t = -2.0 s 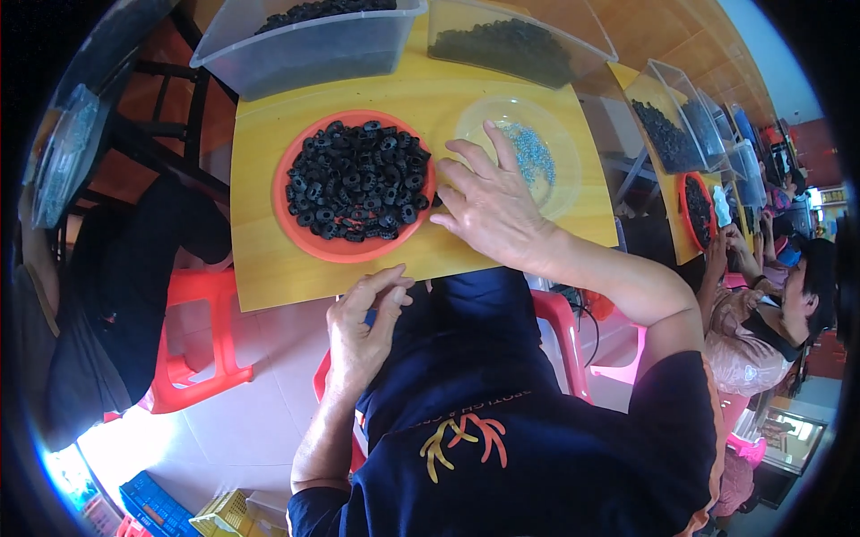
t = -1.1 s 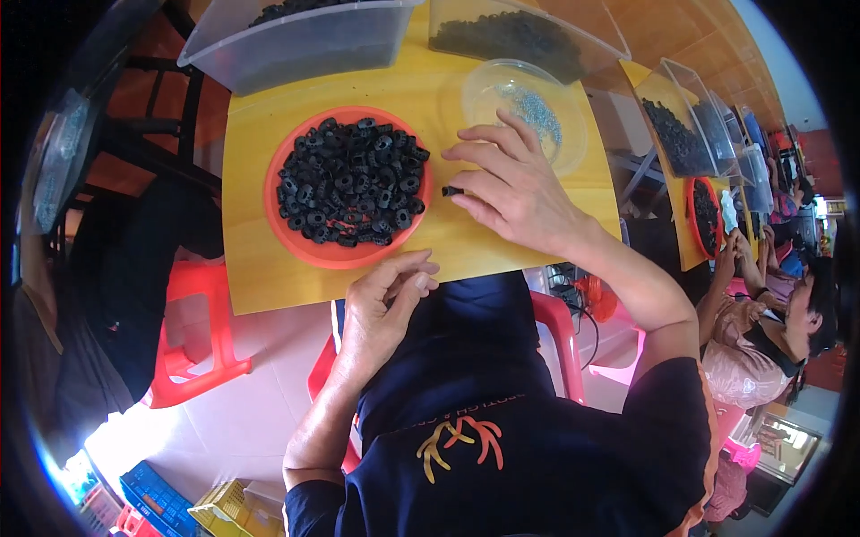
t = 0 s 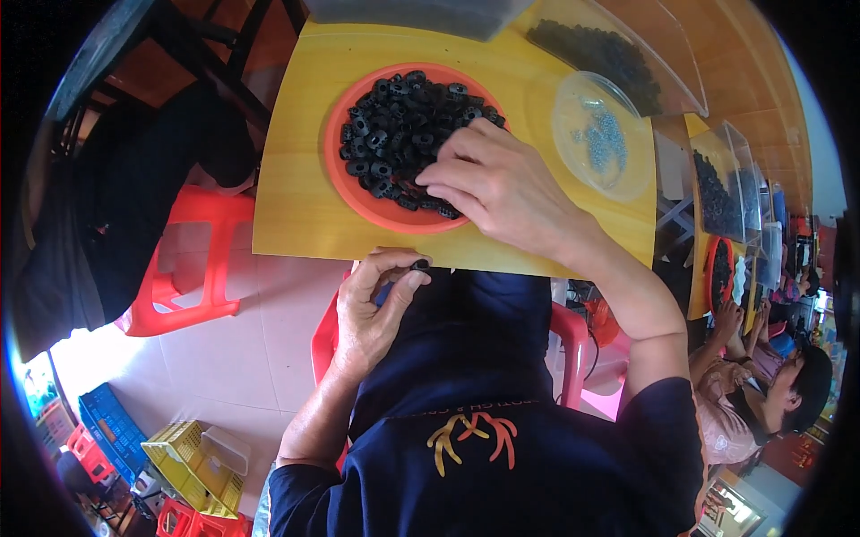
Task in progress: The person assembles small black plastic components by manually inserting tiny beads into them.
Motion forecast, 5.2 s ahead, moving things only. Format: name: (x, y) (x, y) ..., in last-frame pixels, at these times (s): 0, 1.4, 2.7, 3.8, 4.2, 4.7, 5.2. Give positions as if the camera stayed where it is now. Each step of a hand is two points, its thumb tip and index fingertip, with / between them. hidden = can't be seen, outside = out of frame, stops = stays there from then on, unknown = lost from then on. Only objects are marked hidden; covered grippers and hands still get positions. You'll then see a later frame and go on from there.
small black plastic component: (421, 266) (582, 233) (616, 220) (610, 175) (586, 186) (548, 256) (440, 256)
tiny silvery bead: hidden hidden hidden (640, 166) (611, 180) (528, 217) (444, 256)
left hand: (417, 277)/(415, 260) (574, 243)/(583, 225) (609, 230)/(619, 210) (607, 187)/(607, 169) (578, 195)/(580, 176) (540, 264)/(548, 243) (433, 267)/(436, 248)
right hand: (443, 193)/(436, 179) (637, 128)/(639, 120) (627, 121)/(630, 114) (650, 174)/(659, 163) (624, 190)/(632, 177) (569, 265)/(580, 233) (439, 172)/(438, 162)

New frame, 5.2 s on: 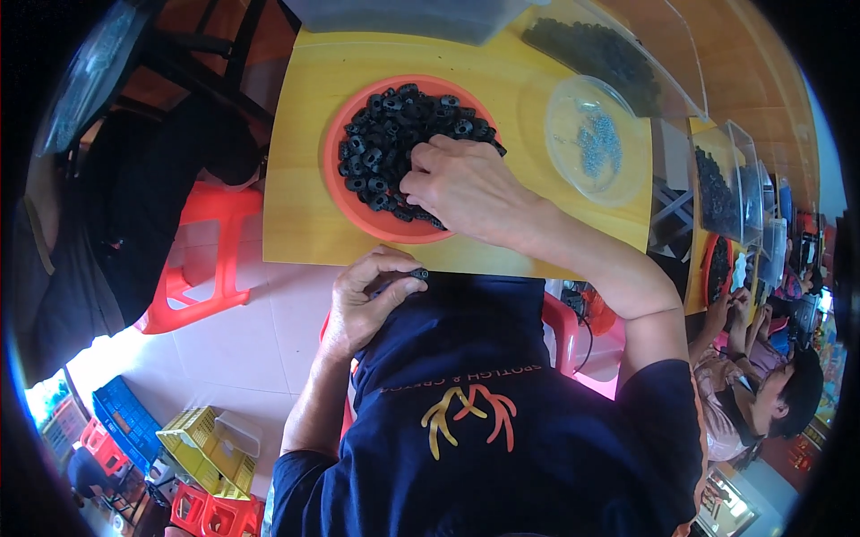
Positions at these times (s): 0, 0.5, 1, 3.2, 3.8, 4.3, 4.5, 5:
small black plastic component: (419, 274) (415, 264) (404, 255) (467, 211) (492, 247) (493, 217) (503, 220) (511, 209)
small black plastic insert: hidden hidden (424, 191) (482, 208) (497, 248) (497, 218) (507, 221) (514, 210)
tiny silvery bead: (423, 274) (419, 264) (408, 255) hidden hidden hidden hidden hidden
left hand: (414, 283)/(416, 267) (410, 275)/(411, 257) (400, 269)/(397, 246) (464, 218)/(465, 200) (492, 256)/(495, 241) (493, 224)/(494, 211) (501, 226)/(502, 214) (505, 217)/(507, 193)
right hand: (420, 199)/(420, 190) (416, 196)/(407, 185) (427, 201)/(419, 194) (493, 197)/(484, 190) (509, 258)/(528, 253) (508, 223)/(527, 233) (519, 225)/(529, 243) (529, 211)/(503, 224)

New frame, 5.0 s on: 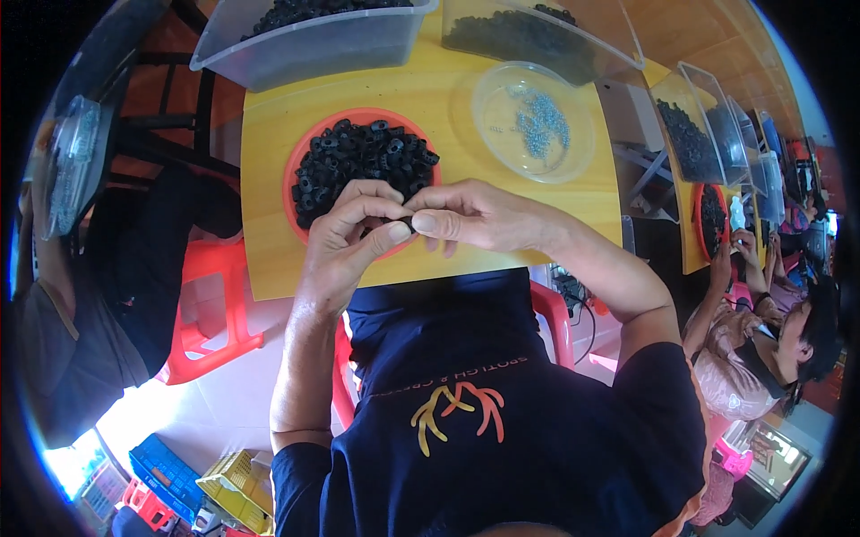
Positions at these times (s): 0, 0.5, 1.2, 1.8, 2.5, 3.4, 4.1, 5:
small black plastic component: (407, 222) (408, 214) (403, 214) (353, 68) hidden hidden hidden hidden
small black plastic insert: (410, 222) (415, 213) (411, 213) (355, 68) hidden hidden hidden hidden
small black plastic component: hidden hidden hidden hidden hidden (367, 238) (454, 219) (432, 213)
left hand: (401, 230)/(402, 208) (410, 223)/(411, 186) (404, 223)/(403, 187) (326, 234)/(299, 196) (284, 268)/(281, 253) (367, 255)/(358, 232) (446, 233)/(448, 209) (426, 224)/(427, 209)
right hand: (415, 220)/(411, 236) (431, 193)/(402, 210) (427, 186)/(390, 211) (358, 74)/(349, 75) (327, 264)/(318, 246) (384, 240)/(370, 225) (518, 122)/(518, 116) (537, 115)/(535, 107)

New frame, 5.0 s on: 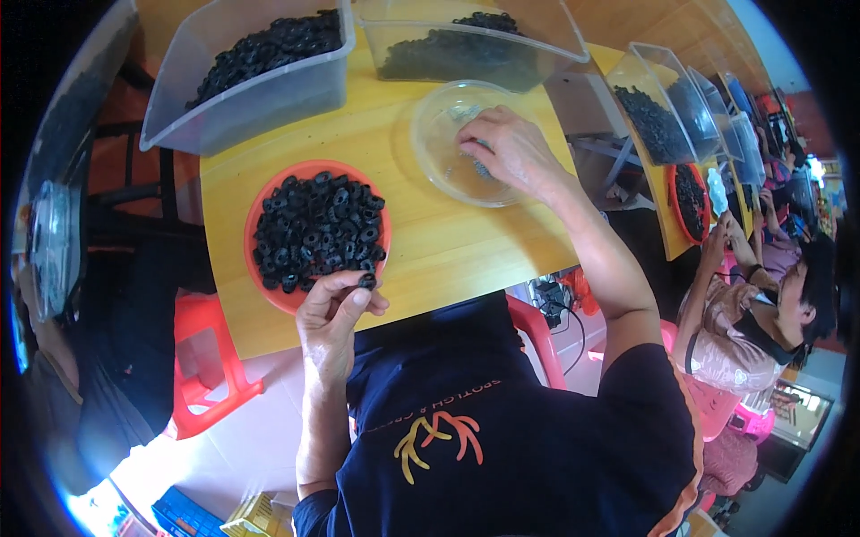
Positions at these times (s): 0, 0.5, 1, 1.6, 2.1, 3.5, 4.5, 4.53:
small black plastic component: (367, 281) (379, 279) (371, 296) (357, 329) (336, 368) (294, 346) (312, 321) (313, 320)
small black plastic insert: hidden hidden hidden hidden hidden (287, 304) (317, 315) (317, 314)
tiny silvery bead: hidden hidden (373, 298) (355, 329) (338, 367) (297, 345) (315, 320) (316, 319)
left hand: (362, 293)/(362, 277) (372, 289)/(372, 273) (365, 303)/(364, 287) (353, 339)/(353, 323) (332, 373)/(334, 361) (293, 354)/(292, 340) (308, 328)/(311, 312) (307, 327)/(312, 312)
right hand: (468, 147)/(466, 139) (457, 168)/(460, 159) (389, 303)/(382, 294) (366, 334)/(362, 321) (318, 327)/(318, 318) (292, 304)/(285, 299) (330, 321)/(313, 311) (329, 324)/(312, 312)

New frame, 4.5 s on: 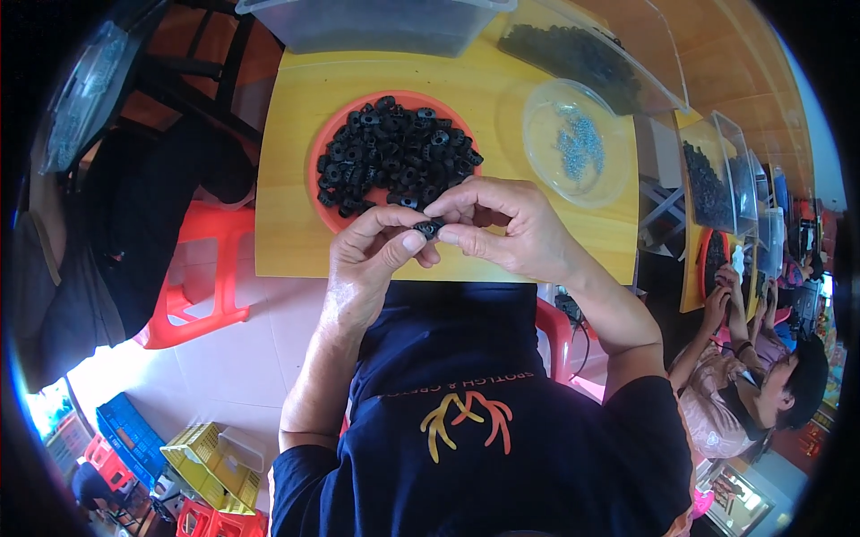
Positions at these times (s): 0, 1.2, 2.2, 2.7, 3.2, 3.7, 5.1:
small black plastic component: (425, 231) (476, 239) (478, 214) (469, 213) hidden hidden hidden
small black plastic insert: (438, 224) (485, 240) (487, 216) (475, 214) hidden hidden hidden
left hand: (416, 236)/(424, 221) (470, 243)/(470, 225) (479, 228)/(478, 191) (464, 227)/(478, 179) (324, 250)/(316, 222) (380, 262)/(376, 235) (489, 230)/(491, 201)
right hand: (448, 239)/(434, 220) (501, 243)/(498, 249) (503, 217)/(461, 226) (498, 200)/(451, 199) outside (426, 162)/(413, 146) (514, 217)/(488, 228)

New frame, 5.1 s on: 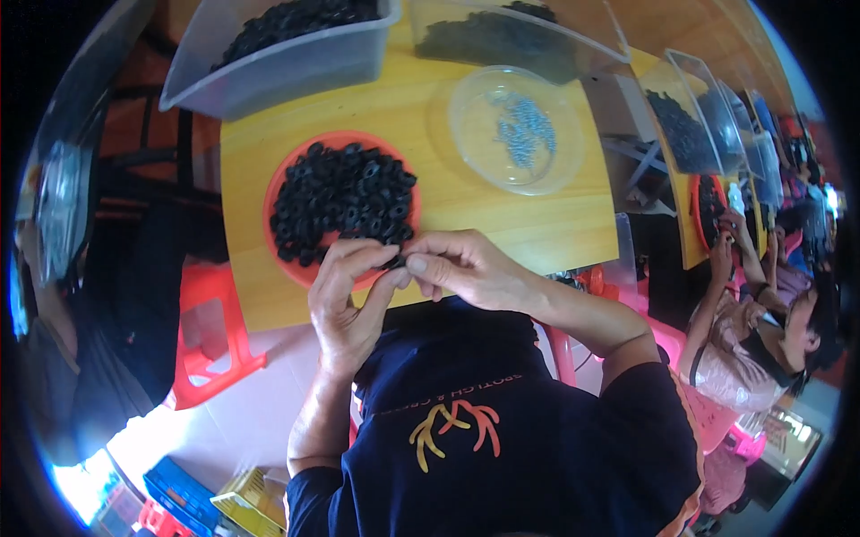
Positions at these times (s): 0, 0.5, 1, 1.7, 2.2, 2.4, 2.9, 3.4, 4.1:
small black plastic component: (395, 262) (415, 248) (422, 254) (417, 244) (404, 260) (390, 275) (354, 326) (324, 328) (311, 325)
tiny silvery bead: hidden hidden hidden (491, 142) (402, 251) (391, 273) (357, 324) (327, 327) (312, 324)
left hand: (402, 275)/(388, 251) (416, 262)/(414, 238) (422, 265)/(420, 245) (418, 257)/(411, 235) (404, 275)/(398, 254) (392, 288)/(384, 269) (357, 334)/(346, 321) (329, 338)/(318, 327) (316, 335)/(305, 325)
right hand: (415, 260)/(400, 273) (516, 136)/(515, 130) (517, 137)/(515, 132) (501, 143)/(483, 139) (416, 256)/(400, 247) (402, 280)/(387, 266) (367, 306)/(348, 296) (335, 296)/(335, 283) (349, 315)/(338, 300)

